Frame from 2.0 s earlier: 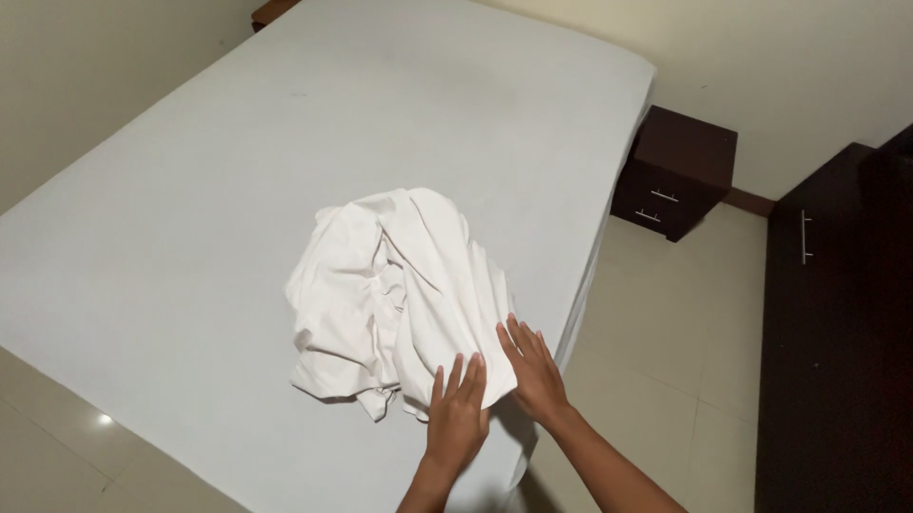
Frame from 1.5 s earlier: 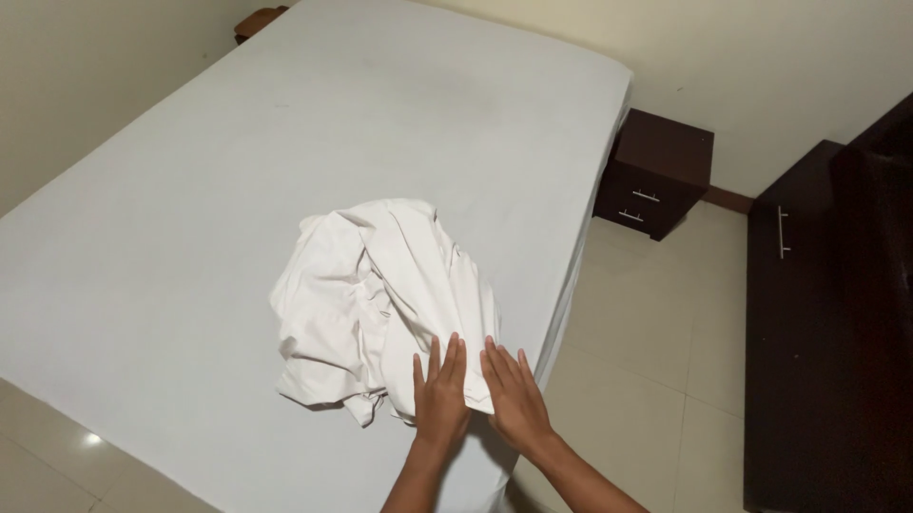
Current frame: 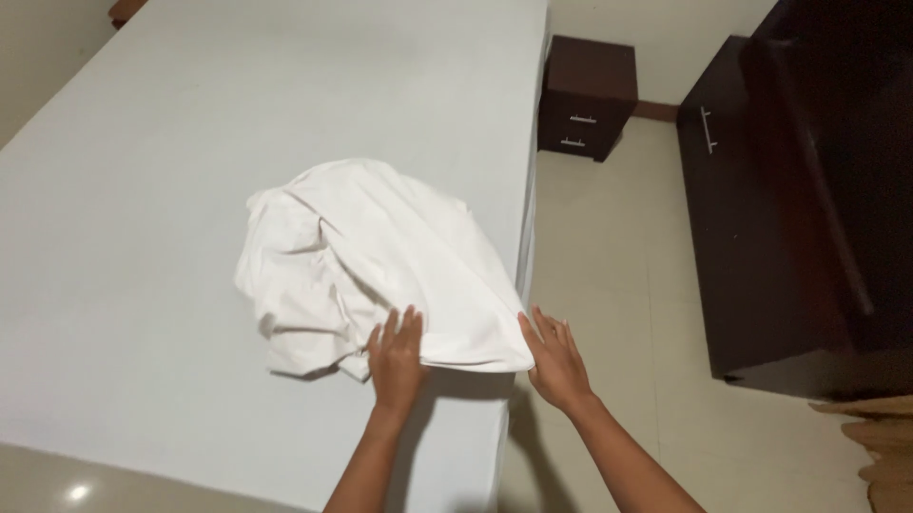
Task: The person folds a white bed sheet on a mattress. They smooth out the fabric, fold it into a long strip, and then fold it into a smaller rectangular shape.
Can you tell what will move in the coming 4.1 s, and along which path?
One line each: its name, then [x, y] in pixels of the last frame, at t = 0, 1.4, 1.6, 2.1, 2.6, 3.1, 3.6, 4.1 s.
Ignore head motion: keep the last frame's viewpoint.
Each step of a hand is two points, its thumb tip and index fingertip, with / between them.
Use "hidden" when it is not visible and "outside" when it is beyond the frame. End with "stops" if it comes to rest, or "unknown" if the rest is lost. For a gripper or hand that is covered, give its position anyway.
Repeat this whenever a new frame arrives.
white bed sheet: [377, 271] [294, 276] [285, 271] [277, 261] [266, 264] [260, 265] [222, 277] [189, 293]
left hand: [422, 361]/[417, 314] [333, 366]/[348, 333] [337, 382]/[360, 352] [309, 313]/[322, 296] [321, 376]/[343, 363] [306, 356]/[327, 344] [228, 366]/[261, 345] [177, 417]/[207, 400]
right hand: [543, 358]/[520, 313] [373, 421]/[407, 354] [336, 415]/[372, 344] [359, 434]/[358, 375] [308, 426]/[363, 371] [307, 443]/[321, 393] [245, 483]/[280, 433] [161, 505]/[189, 433]

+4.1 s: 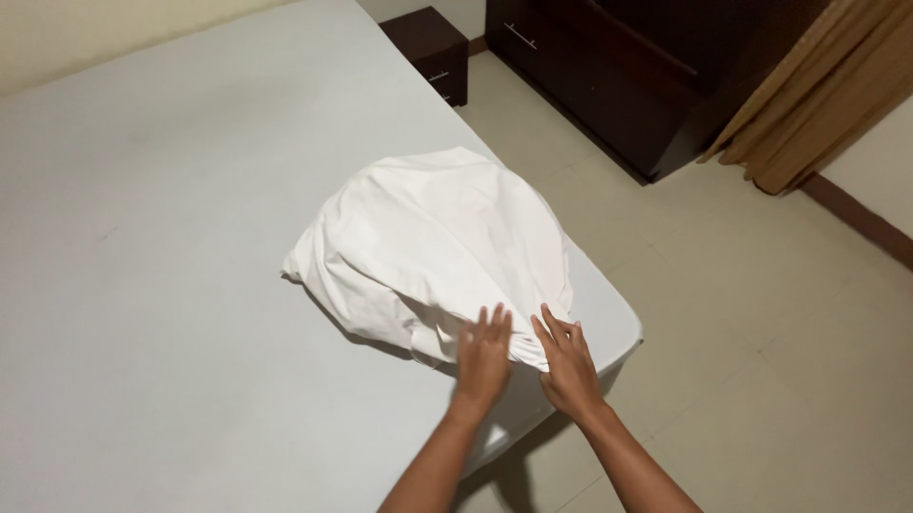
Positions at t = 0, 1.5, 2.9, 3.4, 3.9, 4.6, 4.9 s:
white bed sheet: [435, 254] [389, 278] [421, 267] [414, 267] [410, 271] [409, 283] [410, 288]
left hand: [489, 348]/[506, 312] [369, 369]/[376, 334] [377, 351]/[380, 319] [418, 358]/[427, 331] [362, 339]/[377, 317] [350, 350]/[363, 329] [401, 380]/[405, 348]
right hand: [559, 371]/[535, 317] [481, 436]/[466, 388] [495, 389]/[466, 343] [463, 383]/[430, 325] [469, 396]/[421, 353] [457, 429]/[445, 330] [429, 399]/[417, 333]

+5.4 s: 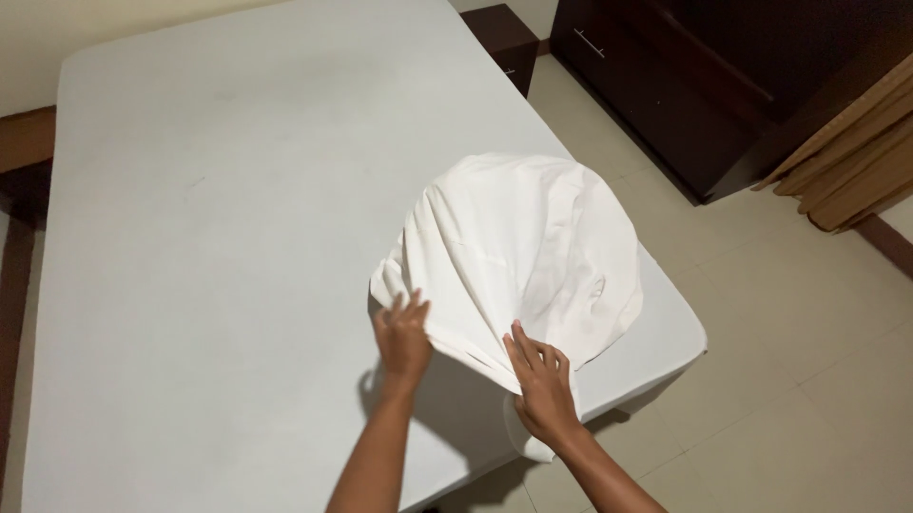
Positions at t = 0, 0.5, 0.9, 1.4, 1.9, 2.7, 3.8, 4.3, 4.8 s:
white bed sheet: [511, 269] [517, 277] [505, 275] [512, 278] [517, 279] [513, 278] [518, 274] [518, 264] [496, 256]
left hand: [410, 323]/[425, 307] [430, 328]/[434, 313] [441, 347]/[450, 324] [378, 332]/[382, 309] [431, 345]/[433, 322] [389, 323]/[390, 304] [355, 321]/[359, 297] [267, 337]/[270, 315] [194, 387]/[195, 363]
right hand: [535, 390]/[509, 338] [478, 395]/[488, 319] [480, 372]/[456, 312] [482, 381]/[455, 326] [437, 355]/[430, 301] [478, 369]/[465, 309] [444, 354]/[418, 310] [371, 337]/[343, 305] [301, 360]/[269, 335]

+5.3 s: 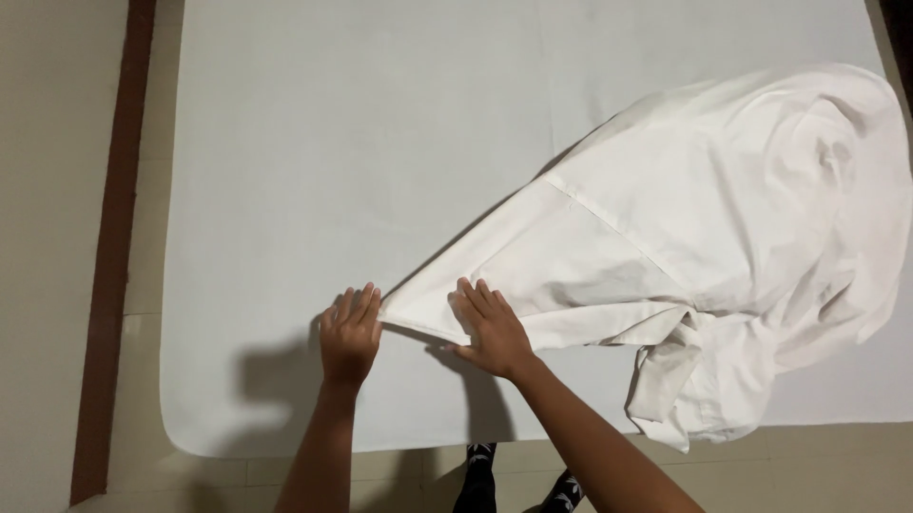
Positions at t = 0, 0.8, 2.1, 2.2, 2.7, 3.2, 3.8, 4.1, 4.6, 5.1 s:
white bed sheet: [699, 242] [633, 256] [633, 256] [633, 256] [633, 256] [633, 256] [633, 256] [633, 256] [633, 256] [626, 211]
left hand: [374, 318]/[375, 294] [546, 315]/[544, 273] [873, 271]/[874, 228] [879, 257]/[877, 216] outside/[908, 185] outside outside/[895, 166] [891, 121]/[869, 98] [881, 37]/[852, 10] [839, 37]/[824, 24]
right hand: [450, 351]/[454, 295] [690, 362]/[715, 318] outside outside outside outside outside outside [891, 27]/outside [845, 37]/[824, 7]

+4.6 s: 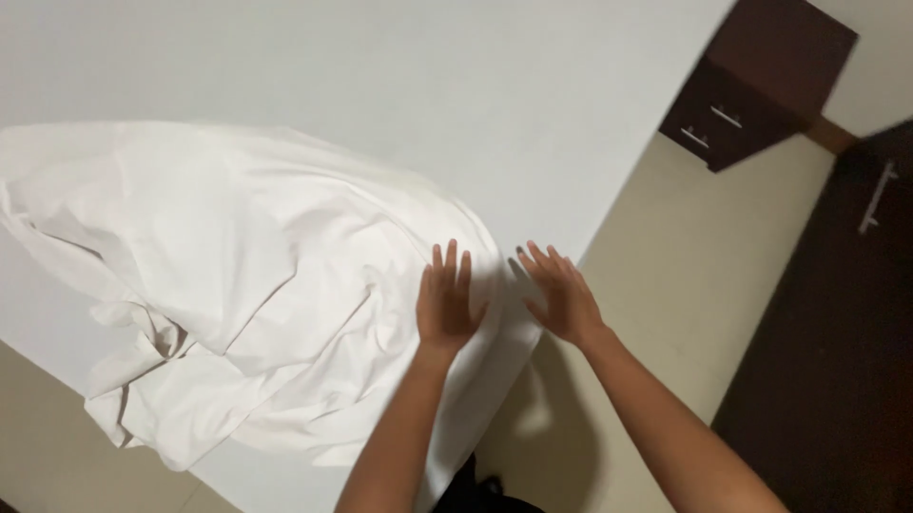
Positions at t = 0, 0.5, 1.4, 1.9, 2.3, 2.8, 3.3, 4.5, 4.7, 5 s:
white bed sheet: [250, 278] [249, 306] [232, 296] [225, 289] [227, 281] [215, 269] [230, 275] [224, 299] [220, 309] [218, 317]
left hand: [489, 304]/[465, 251] [449, 272]/[449, 247] [358, 333]/[294, 304] [286, 357]/[270, 324] [257, 388]/[208, 362] [277, 340]/[230, 310] [290, 344]/[237, 313] [338, 320]/[311, 278] [338, 323]/[314, 275] [354, 307]/[319, 256]
right hand: [525, 302]/[521, 254] [493, 279]/[477, 230] [368, 299]/[323, 281] [330, 350]/[296, 277] [313, 338]/[252, 301] [305, 354]/[250, 286] [341, 333]/[287, 273] [359, 294]/[349, 229] [365, 266]/[344, 226] [392, 225]/[345, 199]

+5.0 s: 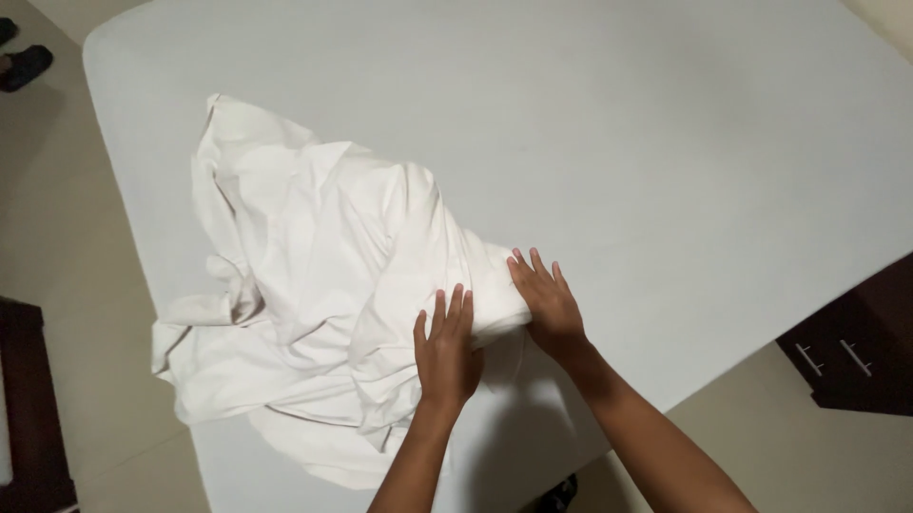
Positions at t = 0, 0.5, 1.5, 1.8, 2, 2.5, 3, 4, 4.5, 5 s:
white bed sheet: [340, 285] [377, 283] [407, 271] [397, 278] [402, 282] [398, 295] [403, 293] [380, 276] [356, 286] [354, 303]
left hand: [468, 348]/[467, 292] [551, 337]/[538, 278] [531, 337]/[539, 289] [486, 366]/[493, 313] [537, 376]/[515, 299] [512, 349]/[520, 312] [472, 376]/[479, 329] [417, 384]/[417, 342] [427, 396]/[433, 356] [440, 402]/[451, 362]
right hand: [536, 298]/[513, 257] [599, 279]/[585, 246] [583, 346]/[601, 268] [575, 339]/[548, 296] [576, 341]/[550, 313] [549, 358]/[529, 315] [534, 355]/[555, 293] [475, 395]/[444, 328] [485, 323]/[448, 279] [513, 302]/[465, 285]

